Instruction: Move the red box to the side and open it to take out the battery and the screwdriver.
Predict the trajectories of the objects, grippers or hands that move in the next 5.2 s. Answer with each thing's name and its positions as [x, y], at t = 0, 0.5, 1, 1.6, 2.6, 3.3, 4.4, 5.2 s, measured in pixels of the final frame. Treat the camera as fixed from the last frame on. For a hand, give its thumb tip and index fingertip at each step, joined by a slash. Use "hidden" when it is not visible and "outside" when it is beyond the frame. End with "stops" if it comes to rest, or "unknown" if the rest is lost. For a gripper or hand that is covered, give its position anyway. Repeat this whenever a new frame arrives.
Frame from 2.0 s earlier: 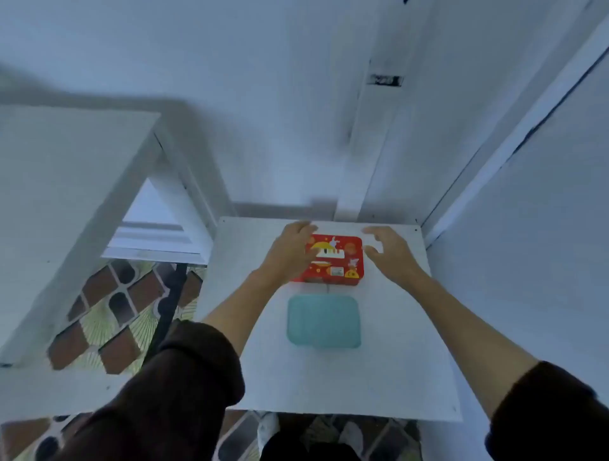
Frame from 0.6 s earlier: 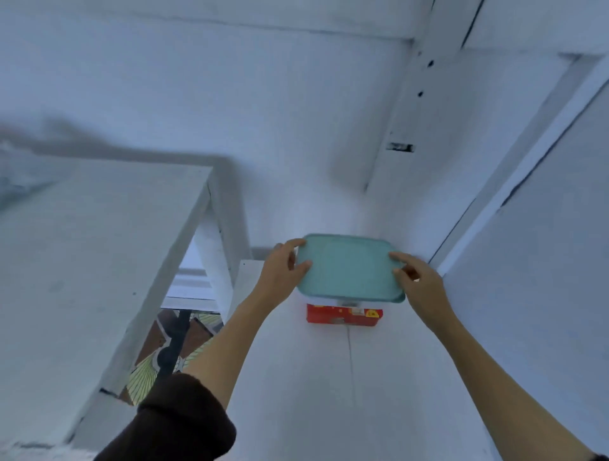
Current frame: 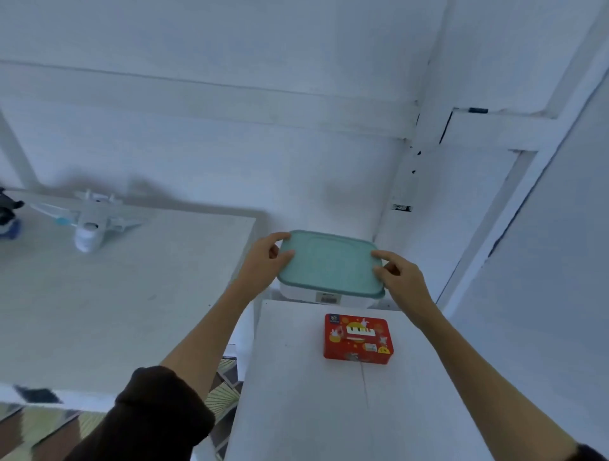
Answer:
teal plastic lid: [331, 263] [157, 259] [127, 272] [124, 269] [83, 254] [58, 198] [95, 262] [116, 337]
clear plastic container: [328, 294] [179, 293] [153, 305] [157, 277] stops
left hand: [288, 249]/[289, 235] [131, 246]/[137, 233] [102, 261]/[110, 248] [174, 298]/[169, 262] [117, 229]/[132, 222] [30, 199]/[47, 190] [30, 246]/[36, 246] [66, 309]/[70, 268]
right hand: [378, 264]/[373, 251] [211, 263]/[211, 252] [175, 274]/[176, 265] [191, 267]/[190, 260] [172, 278]/[168, 269] [165, 275]/[161, 266] [135, 260]/[130, 242] [143, 317]/[152, 298]

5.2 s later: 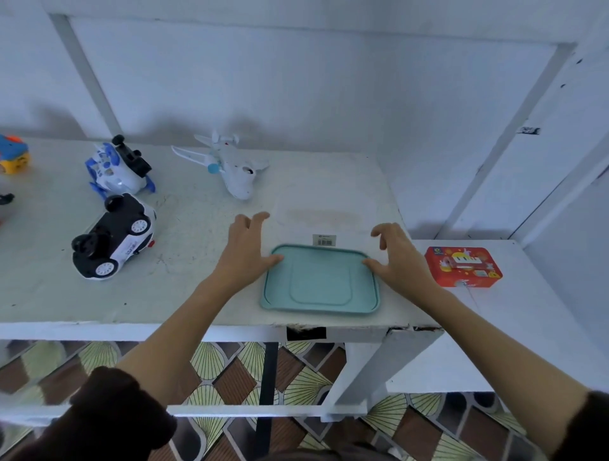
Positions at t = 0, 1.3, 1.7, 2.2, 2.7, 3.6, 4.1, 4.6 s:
red tin lid: [463, 262] [463, 262] [463, 262] [463, 262] [463, 262] [462, 263] [466, 261] [475, 244]
left hand: [281, 255]/[267, 215] [295, 224]/[284, 208] [419, 217]/[418, 202] [501, 241]/[490, 228] [455, 280]/[431, 261] [439, 286]/[422, 272] [438, 286]/[420, 271] [458, 253]/[443, 244]
right hand: [365, 257]/[371, 238] [359, 234]/[366, 208] [441, 232]/[449, 213] [557, 258]/[560, 245] [491, 273]/[487, 248] [470, 283]/[449, 249] [475, 276]/[450, 248] [483, 265]/[456, 235]

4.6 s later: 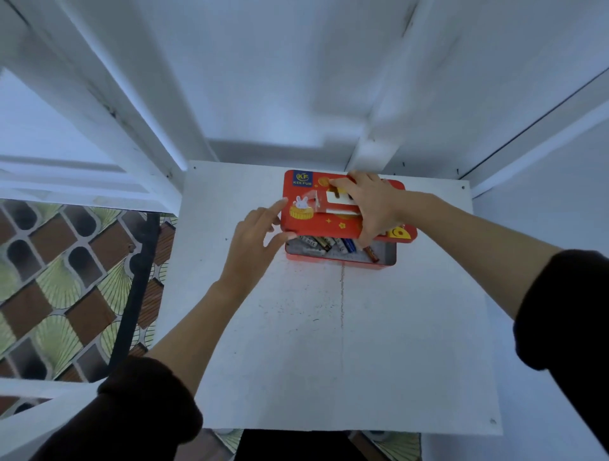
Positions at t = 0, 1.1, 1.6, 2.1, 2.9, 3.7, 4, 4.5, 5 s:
red tin lid: [347, 206] [336, 334] [331, 327] stops
handful of batteries including blue ones: hidden [322, 241] [322, 241] [322, 241] [329, 243] [309, 233] [340, 235] [361, 238] [302, 220]
handful of mostly white batteries: hidden [355, 244] [355, 244] [355, 244] [358, 226] [334, 234] [381, 222] [399, 227] [341, 230]
left hand: [293, 229]/[282, 202] [289, 285]/[288, 293] [284, 302]/[284, 302] [309, 260]/[308, 250] [327, 235]/[336, 229] [312, 232]/[322, 214] [342, 239]/[349, 230] [360, 239]/[367, 225] [302, 212]/[314, 205]
right hand: [352, 247]/[330, 178] [392, 319]/[394, 330] [388, 326]/[377, 318] [379, 256]/[376, 257] [354, 232]/[359, 228] [330, 236]/[336, 232] [377, 220]/[370, 221] [392, 224]/[384, 207] [328, 230]/[327, 234]

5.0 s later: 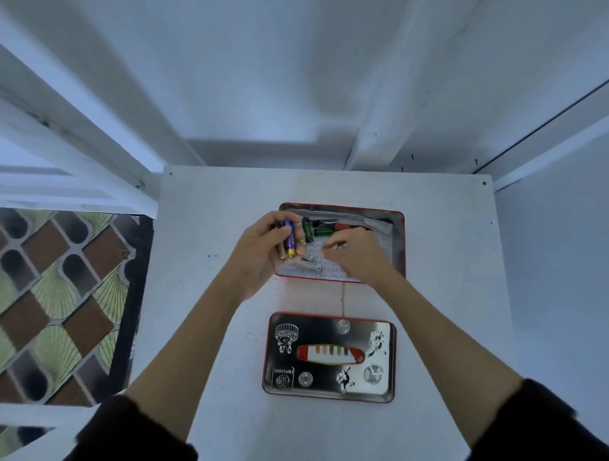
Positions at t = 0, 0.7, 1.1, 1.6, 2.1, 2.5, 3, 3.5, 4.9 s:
handful of batteries including blue ones: [287, 240] [331, 244] [315, 239] [292, 231] [282, 237] [336, 237] [335, 237] [265, 243] [307, 234]
handful of mostly white batteries: [337, 245] [378, 240] [406, 248] [348, 243] [340, 236] [403, 245] [393, 253] [318, 226] [379, 247]
left hand: [287, 229]/[301, 222] [332, 242]/[339, 243] [351, 263]/[349, 250] [294, 222]/[310, 209] [298, 218]/[297, 232] [348, 241]/[344, 227] [344, 237]/[338, 247] [275, 217]/[280, 218] [322, 239]/[317, 242]
right hand: [321, 246]/[321, 250] [367, 218]/[358, 230] [395, 229]/[386, 219] [331, 245]/[329, 244] [330, 239]/[333, 243] [392, 228]/[385, 220] [381, 231]/[377, 222] [310, 223]/[311, 223] [364, 226]/[361, 231]

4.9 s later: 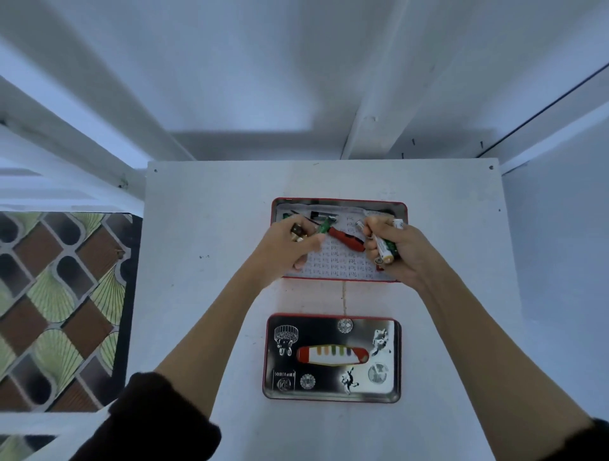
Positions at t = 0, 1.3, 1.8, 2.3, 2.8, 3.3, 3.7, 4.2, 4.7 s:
handful of batteries including blue ones: [304, 231] [357, 223] [363, 220] [365, 224] [263, 223] [233, 227] [230, 228] [166, 272] hidden
handful of mostly white batteries: [383, 242] [423, 228] [428, 244] [426, 247] [355, 238] [332, 224] [354, 238] [443, 246] hidden
left hand: [321, 236]/[316, 239] [360, 213]/[367, 211] [357, 224]/[362, 221] [370, 225]/[361, 229] [275, 212]/[271, 217] [245, 216]/[235, 224] [243, 215]/[234, 226] [206, 221]/[168, 275] unknown
right hand: [365, 220]/[362, 225] [406, 205]/[393, 206] [410, 221]/[399, 221] [406, 220]/[401, 226] [339, 228]/[341, 234] [325, 229]/[331, 226] [336, 231]/[341, 235] [407, 169]/[417, 199] unknown

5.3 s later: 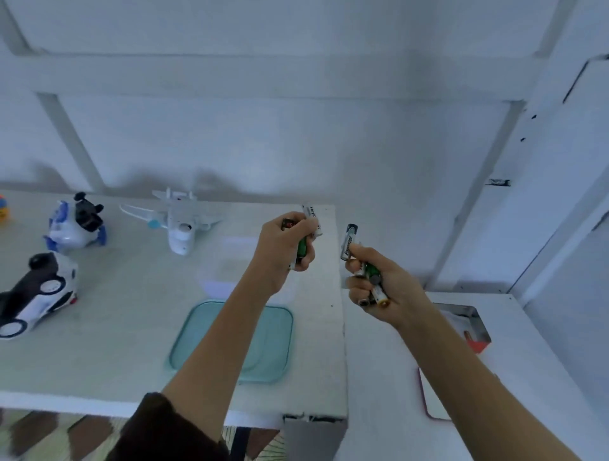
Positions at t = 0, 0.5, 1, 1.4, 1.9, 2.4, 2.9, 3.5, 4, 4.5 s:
handful of batteries including blue ones: [302, 238] [212, 301] [206, 312] [208, 316] [205, 313] [187, 300] [195, 301] [211, 316] [216, 328] [213, 334]
handful of mostly white batteries: [366, 272] [279, 333] [270, 325] [263, 313] [269, 313] [271, 293] [263, 310] [256, 322] [254, 325] [251, 324]
left hand: [317, 223]/[310, 233] [220, 318]/[213, 320] [221, 315]/[206, 309] [225, 301]/[209, 306] [209, 297]/[212, 302] [199, 304]/[204, 294] [209, 302]/[218, 288] [220, 315]/[232, 296] [207, 318]/[215, 299] [198, 299]/[208, 287]
right hand: [348, 249]/[352, 255] [255, 324]/[261, 329] [247, 324]/[259, 326] [235, 311]/[251, 319] [247, 309]/[269, 326] [249, 289]/[252, 303] [255, 287]/[248, 299] [243, 313]/[228, 311] [232, 318]/[229, 318] [230, 317]/[226, 318]

